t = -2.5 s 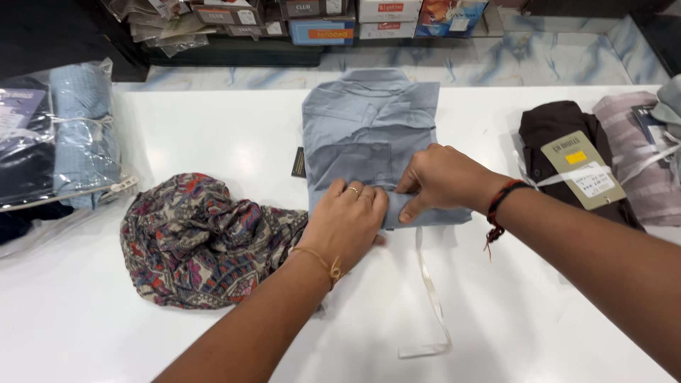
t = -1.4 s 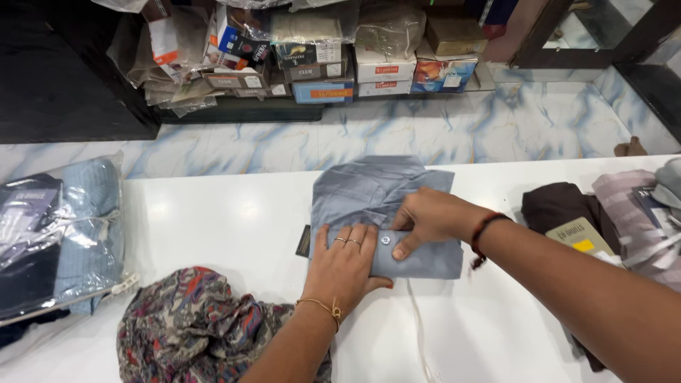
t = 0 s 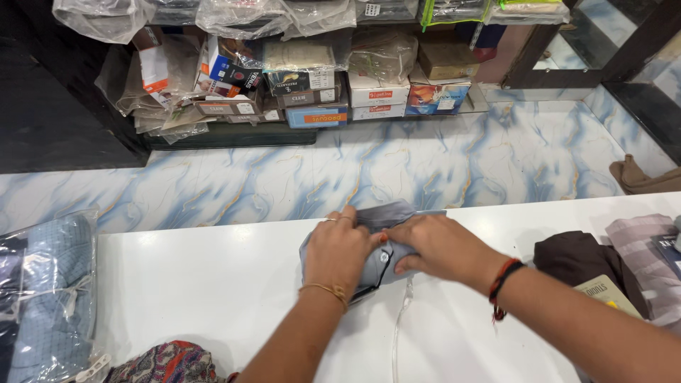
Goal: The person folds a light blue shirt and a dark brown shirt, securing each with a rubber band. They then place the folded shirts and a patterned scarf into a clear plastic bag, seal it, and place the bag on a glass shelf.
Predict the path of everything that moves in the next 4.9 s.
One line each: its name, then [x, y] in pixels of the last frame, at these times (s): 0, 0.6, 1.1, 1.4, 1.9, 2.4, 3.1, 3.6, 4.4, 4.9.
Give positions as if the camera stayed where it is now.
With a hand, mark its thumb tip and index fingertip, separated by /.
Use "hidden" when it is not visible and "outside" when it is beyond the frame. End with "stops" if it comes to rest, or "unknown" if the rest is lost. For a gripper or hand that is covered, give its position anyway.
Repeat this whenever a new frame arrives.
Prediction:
light blue shirt: [375, 247] [377, 231] [372, 233] [369, 243] [329, 274] [337, 313] [300, 330] outside outside outside
white ribbon tie: [399, 324] [399, 324] [399, 324] [399, 324] hidden hidden hidden [357, 333] [387, 360] [395, 357]
left hand: [385, 241]/[362, 240] [368, 202]/[362, 199] [362, 204]/[357, 210] [340, 252]/[315, 251] [325, 269]/[327, 254] [352, 301]/[347, 265] [313, 321]/[313, 292] [261, 374]/[275, 340] outside/[343, 350] outside/[340, 354]
right hand: [400, 276]/[389, 238] [386, 226]/[368, 201] [382, 250]/[370, 204] [373, 244]/[372, 215] [334, 286]/[340, 241] [328, 286]/[324, 233] [359, 325]/[356, 310] outside [398, 378]/[379, 370] [429, 359]/[425, 357]

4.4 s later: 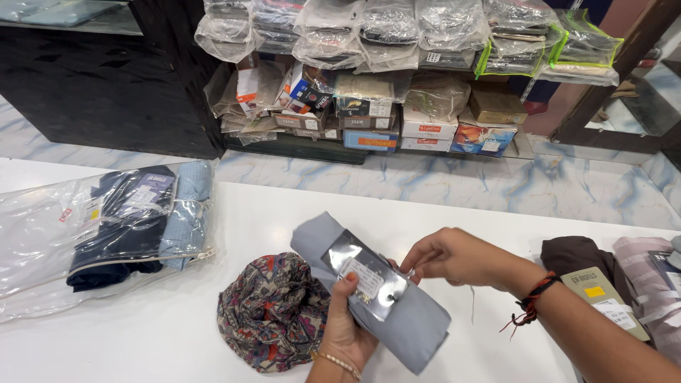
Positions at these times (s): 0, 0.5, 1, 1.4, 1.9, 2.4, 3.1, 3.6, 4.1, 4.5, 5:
light blue shirt: [370, 289] [365, 286] [388, 284] [405, 295] [400, 302] [397, 301] [408, 296] [408, 296] [405, 314] [406, 317] [417, 315]
white ribbon tie: [411, 274] [416, 278] [409, 291] hidden hidden hidden hidden [411, 295] [408, 306] [406, 313] [413, 295]
left hand: [355, 274]/[380, 265] [383, 276]/[377, 269] [408, 292]/[377, 303] [386, 263]/[383, 293] [364, 299]/[356, 296] [374, 248]/[379, 265] [404, 281]/[406, 281] [399, 280]/[401, 284] [403, 297]/[408, 298] [409, 293]/[402, 302] [414, 294]/[412, 296]
right hand: [418, 274]/[405, 274] [441, 269]/[438, 272] [406, 295]/[405, 289] [417, 297]/[400, 271] [428, 299]/[403, 289] [430, 296]/[409, 290] [423, 292]/[421, 283] [415, 290]/[410, 278] [413, 285]/[410, 275] [410, 287]/[402, 280] [421, 287]/[416, 282]

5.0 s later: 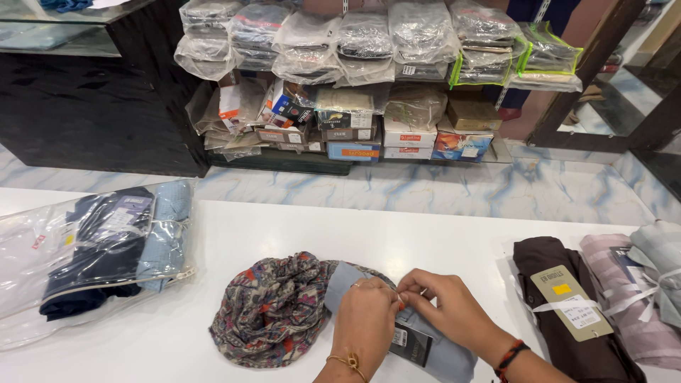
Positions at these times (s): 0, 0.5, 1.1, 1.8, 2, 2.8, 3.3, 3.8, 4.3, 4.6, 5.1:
light blue shirt: [402, 323] [406, 343] [414, 316] [407, 336] [407, 335] [405, 340] [398, 332] [393, 332] [405, 331] stops
white ribbon tie: [399, 304] [404, 326] [415, 302] [392, 334] [400, 328] [404, 323] [389, 308] [374, 308] [401, 309] [406, 316] [405, 309]
left hand: [398, 303]/[396, 305] [394, 320]/[395, 323] [413, 294]/[413, 300] [400, 311]/[401, 322] [389, 310]/[394, 312] [402, 320]/[407, 321] [387, 311]/[391, 312] [373, 311]/[373, 320] [398, 313]/[393, 312] [401, 311]/[399, 311] [402, 318]/[403, 312]
right hand: [404, 295]/[399, 291] [409, 331]/[409, 323] [423, 304]/[422, 306] [407, 316]/[404, 327] [412, 319]/[410, 325] [409, 329]/[418, 326] [399, 310]/[396, 299] [383, 314]/[374, 305] [407, 315]/[410, 311] [414, 324]/[413, 322] [413, 317]/[419, 324]

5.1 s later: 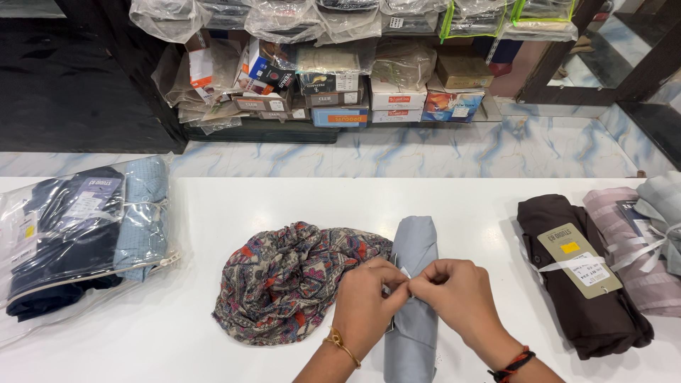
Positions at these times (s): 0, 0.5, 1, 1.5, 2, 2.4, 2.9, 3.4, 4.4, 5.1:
light blue shirt: [413, 302] [414, 302] [399, 284] [361, 296] [262, 295] [149, 311] [114, 321] [94, 330] outside outside
white ribbon tie: [408, 278] [416, 289] [400, 271] [359, 270] [241, 267] [125, 280] [85, 296] [76, 315] outside hidden
clear plastic bag of rolled shirts: [75, 243] [75, 243] [75, 243] [75, 243] [75, 243] [75, 243] [75, 243] [82, 234] [158, 246] [164, 247]
left hand: [406, 287]/[406, 281] [402, 286]/[383, 252] [378, 252]/[368, 256] [333, 275]/[314, 260] [195, 271]/[194, 265] [38, 292]/[41, 285] [33, 314]/[39, 301] outside outside outside
right hand: [415, 284]/[422, 290] [432, 288]/[446, 285] [377, 302]/[425, 246] [375, 287]/[355, 272] [265, 293]/[252, 291] [140, 303]/[143, 314] [103, 306]/[110, 317] [88, 317]/[87, 314] outside outside

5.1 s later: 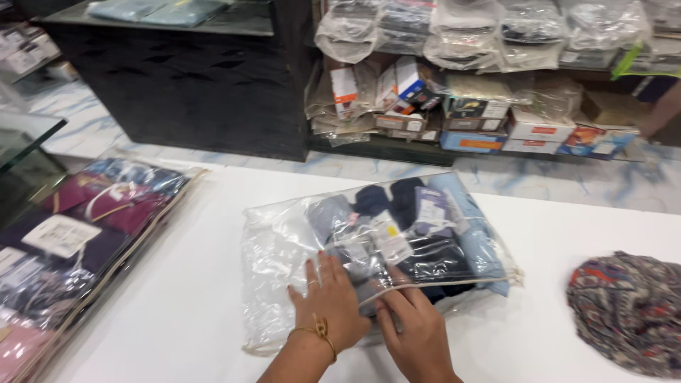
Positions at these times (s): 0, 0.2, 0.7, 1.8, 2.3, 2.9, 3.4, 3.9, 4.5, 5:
light blue shirt: [346, 250] [334, 257] [334, 257] hidden hidden hidden hidden hidden hidden hidden
clear plastic bag of rolled shirts: [372, 255] [357, 257] [322, 235] stops
left hand: [364, 320]/[331, 262] [408, 292]/[394, 242] [582, 273]/[579, 231] outside outside outside outside outside outside outside
right hand: [378, 306]/[376, 286] [418, 297]/[417, 285] [607, 281]/[615, 235] outside outside outside outside outside outside outside

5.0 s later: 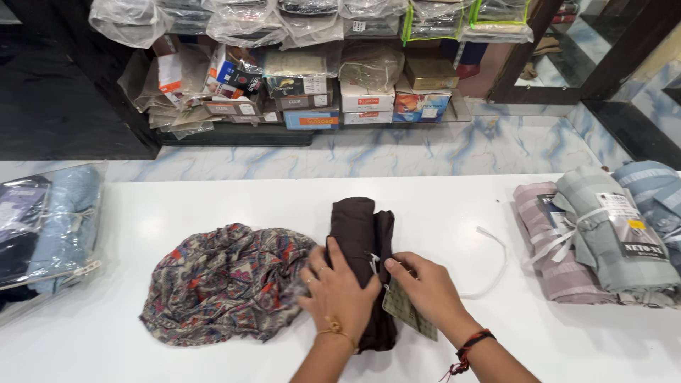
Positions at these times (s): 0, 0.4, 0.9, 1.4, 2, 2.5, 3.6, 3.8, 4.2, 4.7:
dark brown shirt: [362, 271] [371, 282] [356, 268] [345, 281] [349, 286] [356, 282] [354, 263] [349, 255] [353, 256] [353, 264]
left hand: [374, 281]/[328, 243] [377, 273]/[320, 262] [356, 326]/[350, 281] [354, 327]/[354, 295] [351, 318]/[351, 291] [354, 355]/[348, 287] [364, 321]/[352, 279] [366, 319]/[352, 275] [356, 326]/[354, 278] [359, 341]/[351, 270]
right hand: [391, 263]/[395, 263] [392, 261]/[393, 248] [373, 237]/[363, 214] [372, 258]/[373, 231] [369, 308]/[385, 290] [377, 310]/[389, 292] [448, 247]/[423, 252] [435, 232]/[408, 235] [400, 246]/[408, 225] [375, 318]/[372, 283]

